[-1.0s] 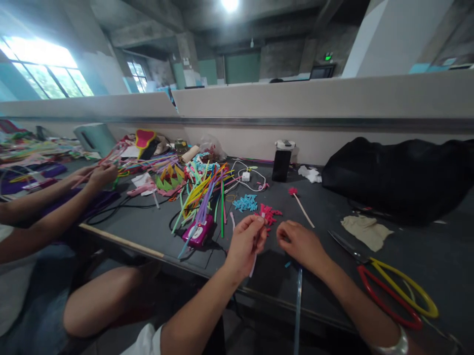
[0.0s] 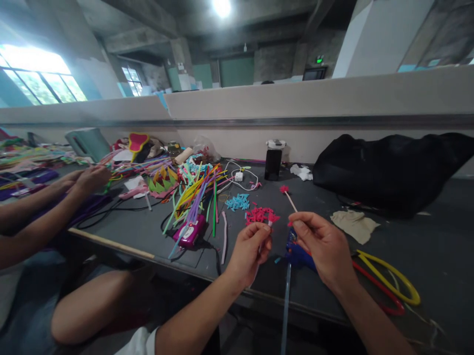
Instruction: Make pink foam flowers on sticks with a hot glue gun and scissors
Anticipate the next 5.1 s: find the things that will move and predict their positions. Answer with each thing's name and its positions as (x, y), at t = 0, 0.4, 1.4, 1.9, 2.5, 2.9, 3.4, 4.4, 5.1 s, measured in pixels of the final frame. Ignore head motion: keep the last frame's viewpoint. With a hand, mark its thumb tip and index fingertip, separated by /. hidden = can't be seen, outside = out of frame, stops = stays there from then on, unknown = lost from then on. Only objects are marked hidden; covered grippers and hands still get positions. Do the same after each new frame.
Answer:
blue hot glue gun: (297, 254) (297, 254) (297, 254) (297, 254) (297, 254) (297, 254) (297, 254) (297, 255) (322, 230)
pale pink stick with pink flower head: (261, 248) (265, 248) (267, 247) (268, 248) (268, 248) (263, 249) (259, 251) (245, 243) (248, 247)
small pink foam petal: (290, 224) (282, 224) (280, 225) (281, 225) (280, 224) (275, 218) (270, 215) hidden hidden
left hand: (272, 225)/(271, 233) (277, 229)/(274, 238) (278, 233)/(276, 238) (278, 234)/(276, 239) (278, 233)/(276, 239) (273, 227)/(275, 234) (268, 224)/(271, 231) (251, 215)/(249, 221) (253, 217)/(255, 224)
right hand: (293, 222)/(290, 219) (290, 223)/(287, 225) (288, 226)/(286, 227) (288, 226)/(287, 228) (286, 226)/(285, 222) (296, 227)/(294, 213) (292, 230)/(284, 222) (312, 266)/(305, 244) (312, 242)/(305, 237)

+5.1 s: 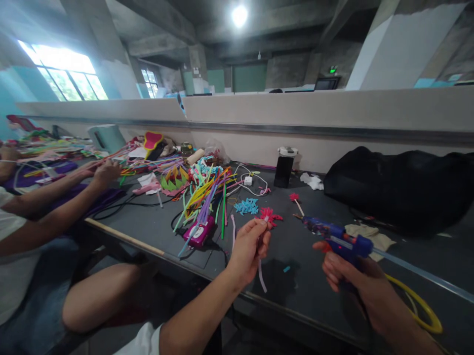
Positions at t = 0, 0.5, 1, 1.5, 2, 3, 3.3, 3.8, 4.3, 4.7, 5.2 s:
blue hot glue gun: (341, 241) (327, 251) (326, 252) (325, 252) (321, 250) (303, 262) (298, 262) stops
pale pink stick with pink flower head: (261, 251) (263, 251) (264, 251) (264, 252) (264, 252) (252, 239) (255, 239) (255, 241) (271, 251) (274, 254) (275, 254)
left hand: (267, 221)/(269, 228) (274, 225)/(273, 232) (276, 226)/(275, 233) (276, 226)/(277, 233) (276, 224)/(277, 233) (259, 213)/(258, 220) (263, 215)/(260, 222) (265, 217)/(263, 224) (283, 230)/(282, 237) (287, 234)/(284, 241) (288, 236)/(286, 242)
right hand: (328, 252)/(319, 247) (313, 265)/(305, 262) (309, 266)/(307, 265) (307, 265)/(306, 269) (305, 264)/(309, 271) (313, 273)/(307, 256) (279, 239)/(275, 237) (282, 235)/(280, 237) (300, 233)/(292, 231) (299, 233)/(303, 227) (299, 233)/(302, 231)

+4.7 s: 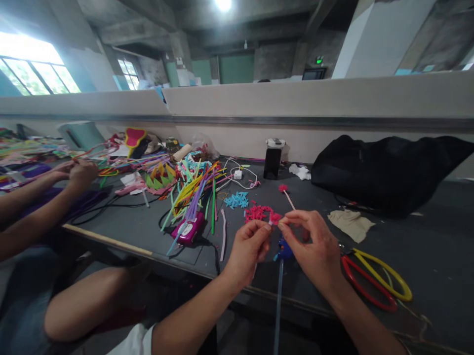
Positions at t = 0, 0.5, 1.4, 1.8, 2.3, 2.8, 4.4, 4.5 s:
blue hot glue gun: (287, 249) (287, 249) (287, 249) (287, 249) (287, 249) (287, 249) (321, 226) (320, 227)
pale pink stick with pink flower head: (261, 246) (262, 246) (264, 246) (261, 246) (262, 246) (263, 247) (248, 249) (249, 250)
left hand: (273, 226)/(270, 232) (273, 227)/(272, 233) (276, 229)/(274, 234) (272, 225)/(271, 233) (274, 227)/(273, 233) (275, 228)/(275, 234) (255, 215)/(258, 221) (256, 215)/(258, 222)
right hand: (284, 224)/(287, 217) (284, 223)/(286, 221) (285, 223)/(287, 225) (286, 226)/(288, 215) (285, 227)/(283, 223) (285, 226)/(284, 227) (317, 239)/(313, 228) unknown

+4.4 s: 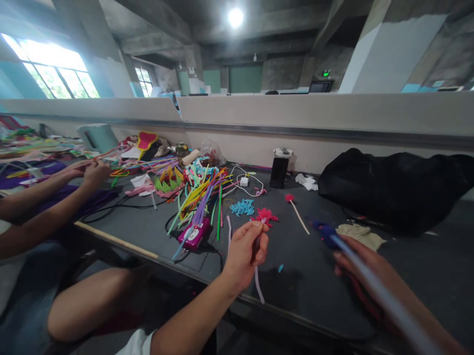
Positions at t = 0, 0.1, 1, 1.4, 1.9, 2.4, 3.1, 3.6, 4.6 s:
blue hot glue gun: (331, 240) (331, 241) (326, 255) (325, 254) (322, 254) (323, 253) (322, 258) (322, 258) (326, 260)
left hand: (264, 223)/(267, 230) (265, 224)/(267, 231) (273, 229)/(275, 237) (274, 229)/(275, 237) (271, 227)/(272, 234) (269, 225)/(270, 232) (272, 228)/(274, 235) stops

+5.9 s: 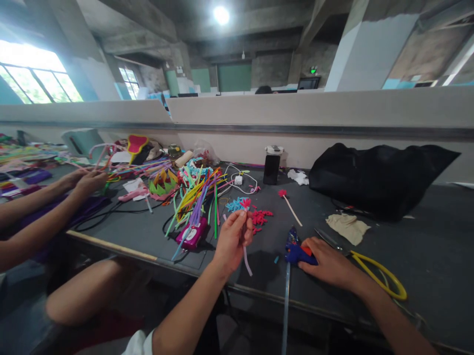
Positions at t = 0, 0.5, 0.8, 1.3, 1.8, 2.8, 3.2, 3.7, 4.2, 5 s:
pale pink stick with pink flower head: (244, 240) (243, 236) (244, 237) (248, 243) (257, 254) (259, 246) (261, 249) (261, 251) (262, 257) (264, 259)
small pink foam petal: hidden hidden hidden (261, 228) (280, 221) (273, 222) (270, 222) (270, 227) (275, 222) (275, 223)
left hand: (249, 212)/(251, 216) (249, 211)/(250, 215) (249, 212)/(251, 217) (255, 215)/(256, 219) (265, 221)/(268, 228) (266, 222)/(267, 225) (269, 223)/(270, 229) (269, 223)/(268, 229) (271, 226)/(272, 233) (273, 229)/(275, 236)
right hand: (302, 261)/(303, 254) (262, 231)/(256, 228) (256, 232)/(253, 233) (263, 228)/(259, 230) (284, 220)/(282, 219) (272, 231)/(269, 231) (276, 225)/(269, 221) (275, 226)/(273, 226) (281, 223)/(279, 223) (281, 223)/(278, 224)

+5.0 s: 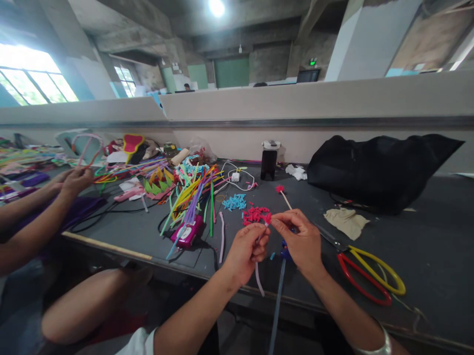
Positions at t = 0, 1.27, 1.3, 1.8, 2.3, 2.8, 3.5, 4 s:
blue hot glue gun: (286, 251) (286, 251) (286, 251) (286, 251) (286, 251) (289, 250) (296, 251) (314, 239)
pale pink stick with pink flower head: (257, 256) (256, 255) (256, 256) (256, 255) (250, 249) (246, 247) (243, 247) (247, 249)
small pink foam petal: (269, 220) (268, 220) (267, 220) (268, 220) (260, 248) stops
left hand: (266, 226)/(269, 234) (264, 225)/(267, 232) (264, 225)/(267, 232) (265, 226)/(267, 233) (259, 219)/(256, 223) (254, 215)/(256, 220) (251, 214)/(251, 219) (254, 217)/(255, 224)
right hand: (274, 219)/(272, 221) (275, 224)/(271, 218) (274, 224)/(271, 219) (275, 222)/(272, 222) (285, 223)/(280, 221) (292, 244)/(290, 241) (308, 260)/(303, 251) (296, 246)/(293, 247)

